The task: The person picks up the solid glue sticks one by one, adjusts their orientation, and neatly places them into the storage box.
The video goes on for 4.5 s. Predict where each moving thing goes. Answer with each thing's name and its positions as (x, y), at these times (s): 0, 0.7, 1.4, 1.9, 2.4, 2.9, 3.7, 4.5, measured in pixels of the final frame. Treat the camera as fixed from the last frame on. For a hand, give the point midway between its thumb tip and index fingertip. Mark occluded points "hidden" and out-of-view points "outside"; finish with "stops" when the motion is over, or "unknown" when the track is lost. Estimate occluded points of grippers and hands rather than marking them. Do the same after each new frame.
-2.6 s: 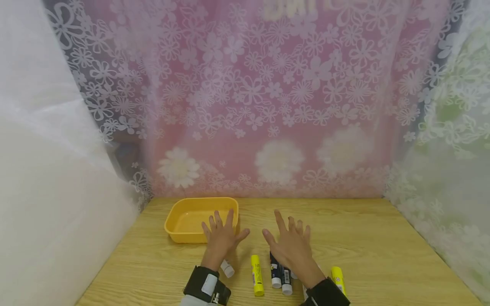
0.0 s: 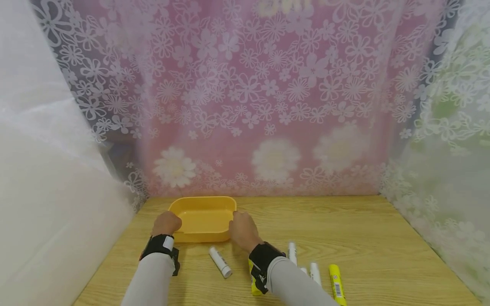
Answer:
yellow plastic storage box: (201, 219) (220, 218) (247, 218) (257, 219) (264, 219) (267, 217) (270, 222) (269, 223)
right hand: (237, 221) (257, 215) (285, 216) (298, 218) (303, 218) (307, 217) (309, 222) (310, 224)

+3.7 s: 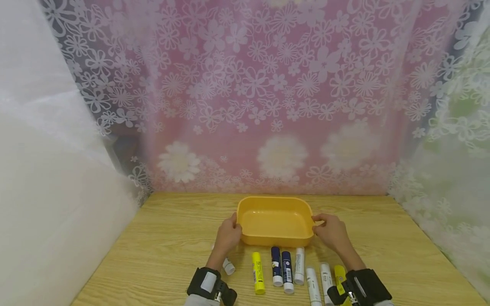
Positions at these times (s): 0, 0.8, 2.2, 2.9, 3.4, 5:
right hand: (316, 222) (316, 224) (316, 224) (316, 224) (320, 219) (340, 267)

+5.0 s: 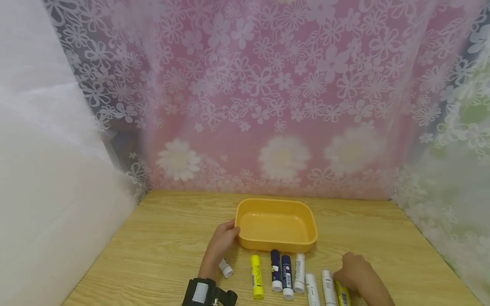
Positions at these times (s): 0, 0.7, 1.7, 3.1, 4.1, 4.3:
yellow glue stick: (343, 292) (343, 290) (343, 286) (341, 280) (315, 214) (314, 212)
right hand: (342, 273) (345, 280) (343, 277) (341, 268) (314, 208) (314, 207)

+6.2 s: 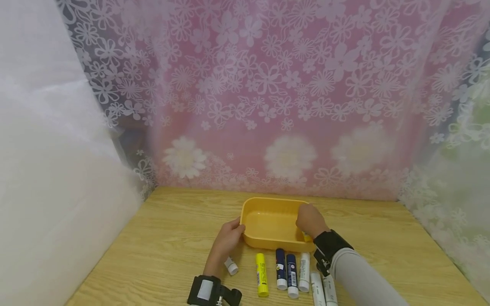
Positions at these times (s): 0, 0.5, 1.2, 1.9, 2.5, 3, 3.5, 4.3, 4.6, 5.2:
right hand: (305, 221) (306, 220) (306, 217) (307, 212) (310, 203) (315, 205) (322, 224) (325, 254) (326, 262) (329, 269)

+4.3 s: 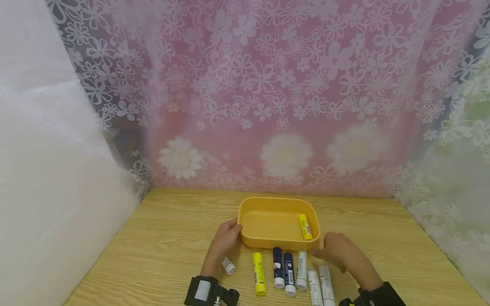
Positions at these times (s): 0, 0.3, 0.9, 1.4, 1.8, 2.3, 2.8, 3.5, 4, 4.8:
right hand: (321, 252) (323, 260) (325, 266) (327, 269) (327, 271) (328, 272) (325, 264) stops

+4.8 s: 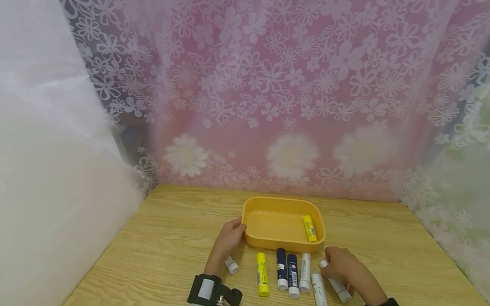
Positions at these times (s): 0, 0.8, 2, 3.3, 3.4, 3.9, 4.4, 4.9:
white glue stick: (335, 281) (334, 275) (333, 262) (315, 227) (314, 225) (309, 220) (306, 226) (305, 227)
right hand: (327, 266) (327, 263) (327, 251) (312, 218) (311, 217) (308, 213) (306, 220) (305, 220)

